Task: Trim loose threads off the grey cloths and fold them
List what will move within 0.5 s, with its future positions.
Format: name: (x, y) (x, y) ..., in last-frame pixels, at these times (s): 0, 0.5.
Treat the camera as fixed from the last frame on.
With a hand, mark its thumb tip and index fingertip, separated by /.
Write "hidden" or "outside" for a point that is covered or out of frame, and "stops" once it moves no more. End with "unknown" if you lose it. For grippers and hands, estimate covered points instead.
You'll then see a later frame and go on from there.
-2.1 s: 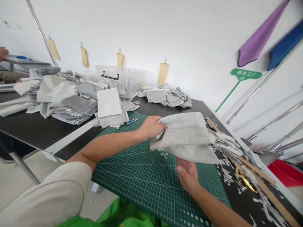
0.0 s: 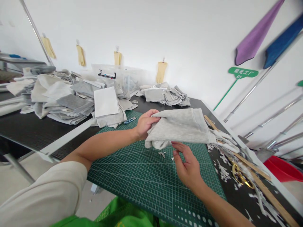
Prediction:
grey cloth: (179, 128) (173, 131)
right hand: (175, 152)/(172, 145) (166, 167)/(162, 163)

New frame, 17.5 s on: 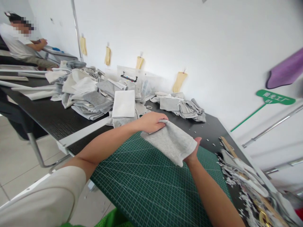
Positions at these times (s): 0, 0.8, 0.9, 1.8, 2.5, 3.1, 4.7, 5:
grey cloth: (171, 141) (169, 128) (171, 127) (161, 141) (172, 141) (167, 143) hidden (97, 98)
left hand: (164, 124)/(169, 122) (161, 114)/(165, 112) (161, 113)/(164, 112) (169, 126)/(169, 126) (169, 112)/(170, 110) (170, 116)/(171, 117) unknown
right hand: (199, 140)/(174, 133) (178, 134)/(178, 128) (182, 132)/(183, 128) (182, 135)/(178, 130) (208, 144)/(195, 135) (176, 144)/(175, 133) (168, 140)/(166, 142) (168, 141)/(166, 142)

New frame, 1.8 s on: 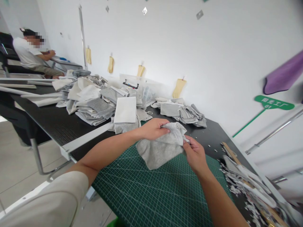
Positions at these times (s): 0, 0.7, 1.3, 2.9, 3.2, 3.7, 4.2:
grey cloth: (162, 146) (172, 146) (167, 148) hidden (100, 105) stops
left hand: (169, 131)/(169, 131) (168, 118)/(170, 116) (170, 122)/(171, 122) unknown
right hand: (182, 140)/(178, 135) (206, 149)/(194, 141) (177, 149)/(176, 139) (169, 146)/(167, 148) stops

